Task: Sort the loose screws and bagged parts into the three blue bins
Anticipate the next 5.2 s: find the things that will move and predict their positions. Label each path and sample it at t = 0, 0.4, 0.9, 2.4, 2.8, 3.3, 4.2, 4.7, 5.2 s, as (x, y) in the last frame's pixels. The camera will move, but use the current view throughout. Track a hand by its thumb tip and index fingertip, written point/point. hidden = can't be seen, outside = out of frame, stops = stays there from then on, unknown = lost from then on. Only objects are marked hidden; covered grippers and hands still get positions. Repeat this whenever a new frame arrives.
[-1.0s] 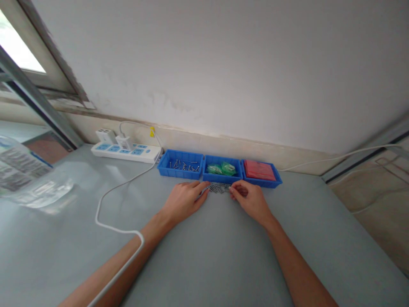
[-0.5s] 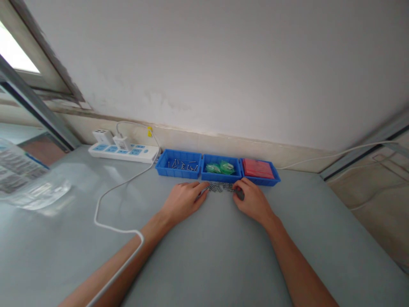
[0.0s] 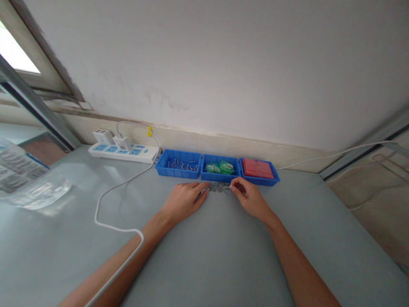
silver screw: (229, 188) (220, 190) (187, 167) hidden hidden hidden hidden hidden hidden
silver screw: hidden hidden hidden (214, 187) (187, 166) hidden hidden hidden hidden
silver screw: hidden hidden hidden hidden hidden (228, 184) (211, 181) hidden hidden
left hand: (207, 192)/(209, 187) (215, 197)/(216, 188) (189, 170)/(189, 166) (209, 191)/(208, 192) (189, 168)/(188, 169) (207, 190)/(209, 187) (205, 185)/(205, 182) (201, 182)/(203, 181) (208, 191)/(208, 192)
right hand: (230, 186)/(230, 189) (223, 189)/(224, 192) (232, 187)/(232, 189) (220, 192)/(218, 187) (227, 191)/(227, 191) (230, 185)/(229, 189) (223, 188)/(222, 188) (234, 189)/(231, 190) (234, 183)/(234, 185)

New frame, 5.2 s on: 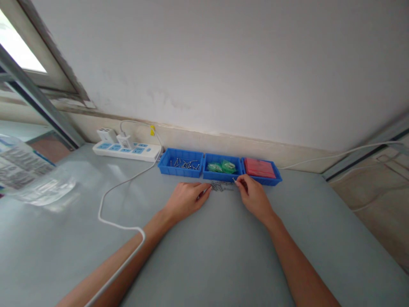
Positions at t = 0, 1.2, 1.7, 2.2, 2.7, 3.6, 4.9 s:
silver screw: (235, 181) (192, 167) hidden hidden hidden hidden hidden
silver screw: hidden hidden hidden (235, 186) (228, 192) (220, 189) hidden
left hand: (209, 191)/(210, 191) (192, 170)/(192, 167) (208, 186)/(208, 183) (210, 190)/(210, 189) (213, 194)/(214, 192) (217, 198)/(217, 195) (215, 192)/(216, 184)
right hand: (236, 182)/(235, 185) (233, 190)/(229, 189) (238, 197)/(231, 198) (240, 193)/(236, 192) (235, 198)/(228, 190) (222, 191)/(222, 186) (232, 188)/(223, 183)

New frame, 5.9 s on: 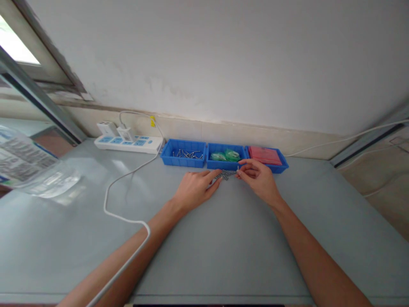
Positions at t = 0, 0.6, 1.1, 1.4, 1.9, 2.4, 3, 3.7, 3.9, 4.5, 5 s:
silver screw: (238, 169) (224, 175) (200, 156) hidden hidden hidden hidden hidden hidden hidden hidden
silver screw: hidden hidden hidden hidden (232, 173) (232, 173) (228, 176) (204, 160) hidden hidden hidden
left hand: (220, 180)/(221, 173) (222, 182)/(223, 182) (198, 160)/(198, 158) (211, 169)/(211, 170) (215, 174)/(215, 173) (220, 178)/(223, 168) (225, 183)/(224, 181) (205, 163)/(203, 162) (214, 170)/(213, 169) (216, 179)/(218, 173) (216, 177)/(219, 165)
right hand: (237, 172)/(238, 165) (232, 179)/(222, 175) (240, 178)/(234, 175) (238, 176)/(233, 175) (237, 174)/(230, 172) (234, 170)/(234, 162) (229, 173)/(232, 162) (235, 178)/(232, 176) (237, 177)/(230, 174) (231, 177)/(226, 173) (233, 172)/(228, 166)

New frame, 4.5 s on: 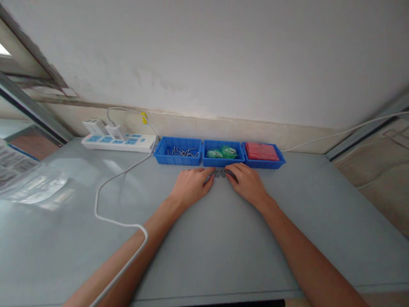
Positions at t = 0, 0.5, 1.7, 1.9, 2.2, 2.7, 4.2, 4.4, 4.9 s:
left hand: (212, 177)/(214, 171) (213, 175)/(216, 163) (209, 165)/(209, 162) (210, 166)/(209, 164) (212, 168)/(212, 166) (217, 174)/(219, 165) (211, 168)/(211, 166) stops

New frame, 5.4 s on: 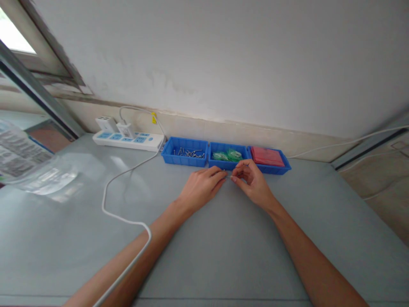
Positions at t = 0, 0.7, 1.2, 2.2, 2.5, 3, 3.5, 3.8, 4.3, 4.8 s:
silver screw: (229, 174) (202, 155) hidden hidden hidden hidden hidden hidden hidden hidden
silver screw: hidden (235, 176) (237, 173) (228, 175) (199, 151) hidden hidden hidden hidden hidden
silver screw: hidden hidden hidden hidden hidden (235, 174) (234, 169) (233, 169) (227, 174) (209, 155)
left hand: (224, 180)/(227, 177) (202, 159)/(202, 156) (220, 176)/(222, 172) (224, 179)/(223, 179) (198, 155)/(198, 157) (217, 173)/(216, 175) (219, 175)/(220, 172) (222, 178)/(225, 168) (223, 177)/(223, 173) (206, 161)/(207, 158)
right hand: (231, 178)/(237, 169) (238, 177)/(239, 176) (240, 174)/(238, 176) (231, 173)/(231, 165) (239, 170)/(237, 168) (237, 175)/(236, 176) (237, 170)/(236, 171) (234, 169)/(235, 167) (228, 174)/(232, 162) (229, 173)/(228, 165)

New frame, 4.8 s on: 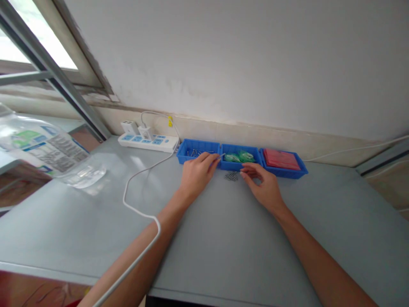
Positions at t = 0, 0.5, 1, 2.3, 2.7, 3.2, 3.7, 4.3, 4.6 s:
silver screw: hidden hidden (236, 173) (229, 164) hidden hidden hidden hidden hidden
silver screw: hidden hidden hidden hidden hidden (255, 177) (246, 173) (216, 155) hidden
left hand: (219, 161)/(219, 159) (222, 165)/(221, 166) (227, 170)/(226, 170) (226, 167)/(222, 171) (221, 164)/(220, 164) (232, 182)/(233, 178) (235, 180)/(236, 170) (216, 160)/(215, 160) (219, 165)/(219, 160)
right hand: (242, 174)/(241, 167) (238, 179)/(230, 177) (241, 176)/(233, 173) (246, 172)/(246, 167) (255, 177)/(250, 175) (259, 181)/(252, 178) (248, 174)/(251, 165) (253, 174)/(247, 169) (253, 175)/(247, 170)

